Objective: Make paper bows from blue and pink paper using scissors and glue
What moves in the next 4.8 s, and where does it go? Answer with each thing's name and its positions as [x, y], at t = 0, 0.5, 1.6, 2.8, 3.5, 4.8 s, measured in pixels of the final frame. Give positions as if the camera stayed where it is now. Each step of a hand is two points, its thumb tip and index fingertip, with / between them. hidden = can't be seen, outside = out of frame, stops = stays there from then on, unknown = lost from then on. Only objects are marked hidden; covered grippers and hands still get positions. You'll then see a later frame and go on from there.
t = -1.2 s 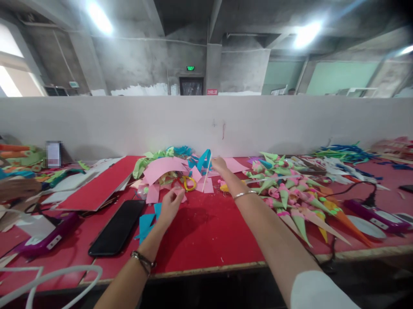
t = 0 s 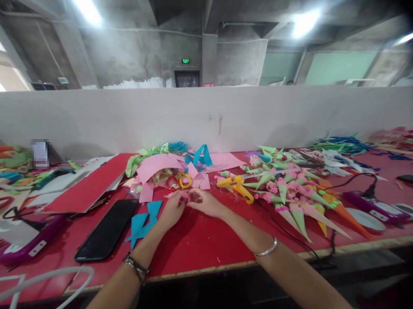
small curled pink paper piece: [185, 197] [189, 196] [189, 192] [190, 194] [194, 196] [190, 200]
left hand: [187, 200]/[191, 199] [186, 201]/[190, 197] [186, 198]/[189, 198] [185, 200]/[188, 200] [177, 197]/[174, 186] [176, 190]/[171, 207]
right hand: [188, 204]/[187, 197] [197, 199]/[196, 199] [192, 200]/[191, 188] [199, 194]/[196, 193] [202, 193]/[202, 196] [197, 196]/[199, 202]

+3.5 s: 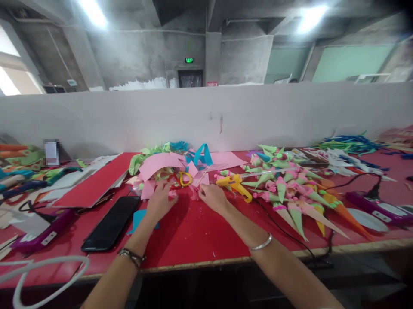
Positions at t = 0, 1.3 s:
left hand: [177, 193]/[175, 183] [176, 187]/[172, 203]

